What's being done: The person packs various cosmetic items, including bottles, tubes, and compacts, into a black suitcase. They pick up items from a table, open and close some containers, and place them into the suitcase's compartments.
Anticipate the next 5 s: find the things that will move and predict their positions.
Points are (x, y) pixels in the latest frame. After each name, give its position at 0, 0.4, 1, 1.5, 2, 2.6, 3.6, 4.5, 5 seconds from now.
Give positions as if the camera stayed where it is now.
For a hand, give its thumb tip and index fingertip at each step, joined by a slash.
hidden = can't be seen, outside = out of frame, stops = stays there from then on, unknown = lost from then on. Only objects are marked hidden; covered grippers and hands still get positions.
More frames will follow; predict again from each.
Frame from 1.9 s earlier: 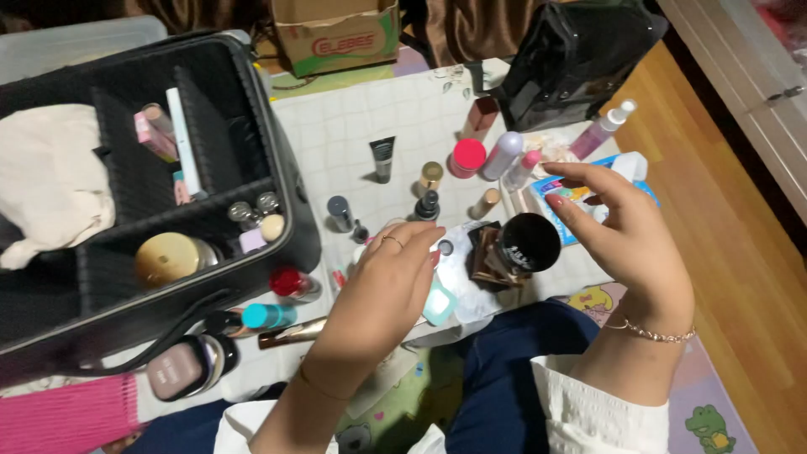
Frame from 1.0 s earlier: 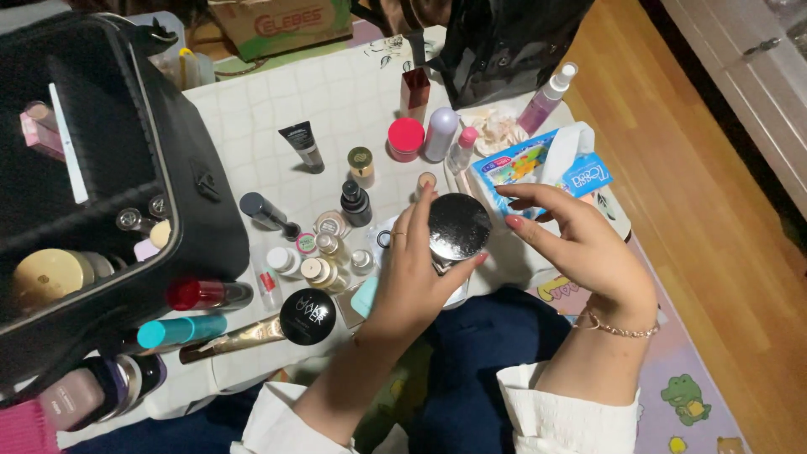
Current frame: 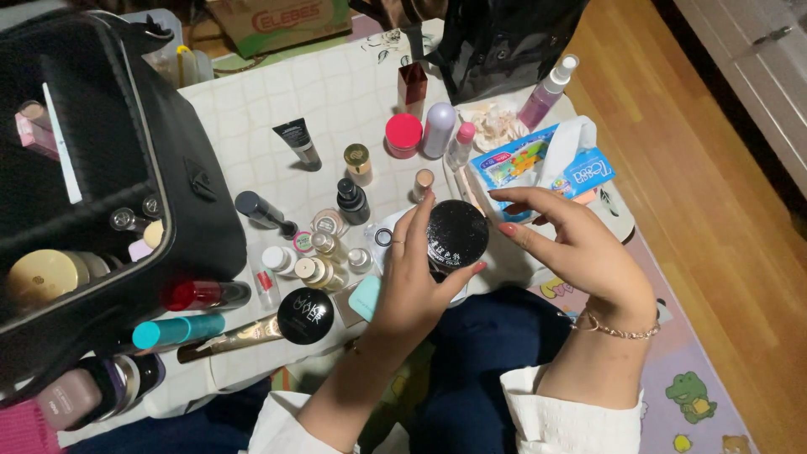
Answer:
square foundation bottle with dark red cap: (411, 90) (411, 90) (411, 90) (411, 90) (412, 85) (409, 84) (1, 205) (124, 252) (137, 253)
round gold compact: (43, 280) (43, 280) (43, 280) (43, 280) (43, 280) (43, 280) (43, 280) (67, 281) (85, 281)
left hand: (479, 270)/(431, 198) (478, 275)/(418, 200) (392, 252)/(390, 207) (371, 140)/(385, 123) (398, 147)/(396, 127) (398, 143)/(396, 103) (49, 265)/outside (67, 290)/(50, 267) (85, 280)/(60, 290)
right hand: (510, 234)/(497, 198) (501, 223)/(493, 188) (463, 205)/(453, 180) (437, 109)/(428, 72) (420, 101)/(413, 71) (417, 101)/(413, 70) (52, 222)/outside (141, 256)/(118, 238) (152, 236)/(132, 229)

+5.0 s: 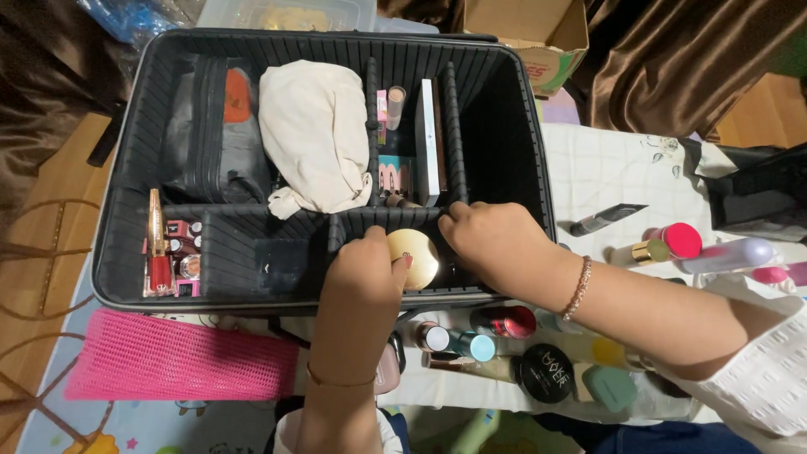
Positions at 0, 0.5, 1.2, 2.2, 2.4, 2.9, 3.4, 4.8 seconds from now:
square foundation bottle with dark red cap: (450, 250) (446, 238) (447, 230) stops
left hand: (414, 259)/(390, 259) (419, 256)/(389, 266) (470, 265)/(455, 217) (674, 321)/(675, 288) (692, 303)/(685, 287) (701, 288)/(697, 277) (684, 277)/(688, 280) outside
right hand: (469, 240)/(460, 227) (466, 253)/(461, 221) (570, 253)/(544, 210) outside outside outside outside outside

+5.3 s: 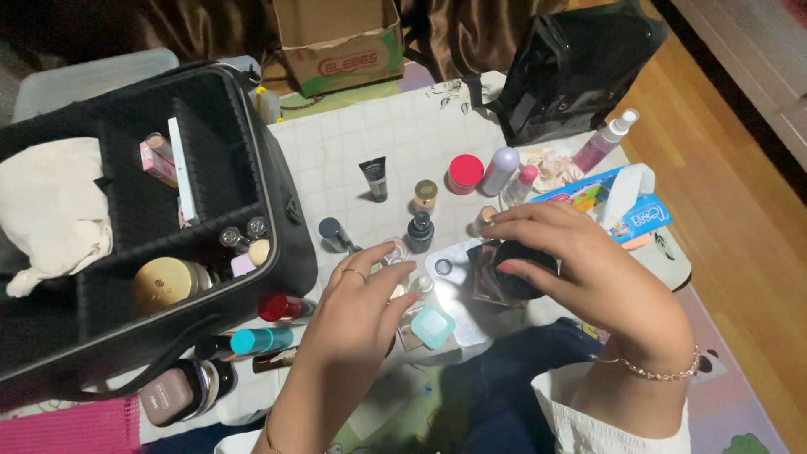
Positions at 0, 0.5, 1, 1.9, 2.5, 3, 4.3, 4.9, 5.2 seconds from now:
small foundation bottle with black cap: (214, 346) (214, 346) (211, 346) (205, 348) (180, 364) (109, 299) hidden (248, 272) (236, 271)
left hand: (408, 304)/(412, 271) (329, 326)/(337, 297) (192, 360)/(183, 329) (204, 363)/(185, 334) (173, 381)/(150, 358) (77, 329)/(50, 289) (226, 286)/(219, 284) (223, 282)/(211, 274) (211, 288)/(200, 268)
right hand: (502, 272)/(480, 238) (431, 293)/(415, 271) (359, 316)/(341, 296) (295, 364)/(276, 351) (292, 364)/(277, 350) (259, 317)/(224, 301) (245, 265)/(234, 253) (317, 229)/(298, 208) (365, 218)/(344, 196)

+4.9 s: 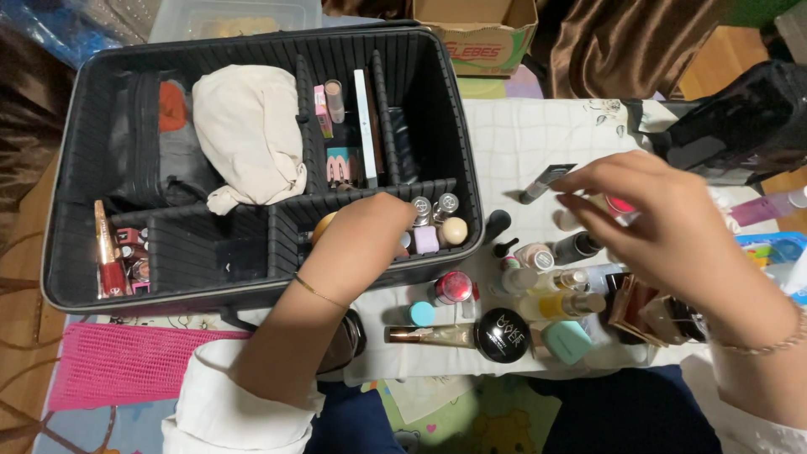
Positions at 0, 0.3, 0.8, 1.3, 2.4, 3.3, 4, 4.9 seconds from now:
round gold compact: (323, 228) (323, 228) (323, 228) (323, 228) (323, 228) (323, 228) (323, 228) (352, 239)
left hand: (397, 246)/(390, 236) (396, 250)/(392, 228) (389, 247)/(405, 235) (399, 241)/(408, 235) (581, 326)/(592, 271) (608, 323)/(617, 283) (316, 228)/(320, 216) (367, 235)/(326, 253)
right hand: (572, 216)/(558, 190) (632, 215)/(614, 187) (610, 239)/(598, 217) (615, 257)/(593, 228) (641, 308)/(613, 265) (608, 289)/(592, 276) (420, 294)/(415, 248) (376, 271)/(395, 250)

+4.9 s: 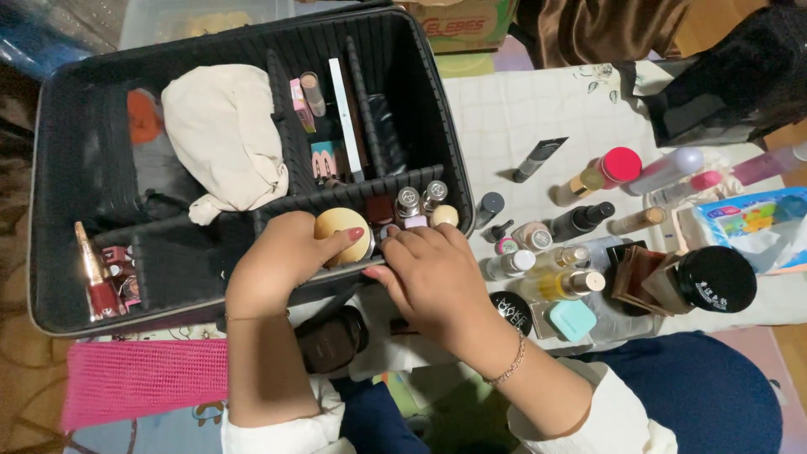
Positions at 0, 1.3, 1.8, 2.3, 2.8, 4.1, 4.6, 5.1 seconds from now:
left hand: (355, 231)/(317, 252) (335, 231)/(311, 236) (403, 362)/(400, 333) (486, 375)/(493, 330) (485, 362)/(487, 317) (492, 361)/(501, 309) (568, 373)/(580, 351) (694, 375)/(719, 354)
right hand: (365, 268)/(384, 245) (392, 283)/(383, 239) (513, 316)/(491, 285) (505, 373)/(493, 328) (490, 369)/(486, 319) (518, 382)/(510, 337) (620, 363)/(633, 332) outside

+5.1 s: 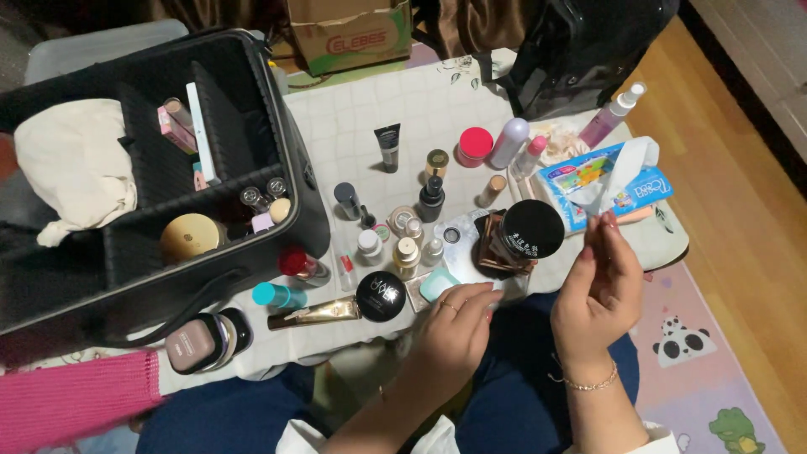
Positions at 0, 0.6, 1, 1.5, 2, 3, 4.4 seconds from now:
round powder jar with black lid: (531, 230) (537, 230) (562, 225) (541, 233) (584, 227) (585, 230) (496, 79)
stack of small square compacts with silver lid: hidden hidden (516, 236) (522, 236) (527, 236) (521, 237) (442, 83)
left hand: (486, 316)/(497, 295) (517, 280)/(499, 209) (522, 271)/(504, 202) (521, 271)/(503, 204) (530, 273)/(538, 210) (527, 259)/(527, 209) (450, 116)/(443, 38)
right hand: (585, 252)/(605, 229) (509, 256)/(577, 194) (528, 242)/(608, 192) (510, 257)/(566, 197) (548, 239)/(619, 196) (550, 245)/(618, 200) (479, 101)/(497, 41)

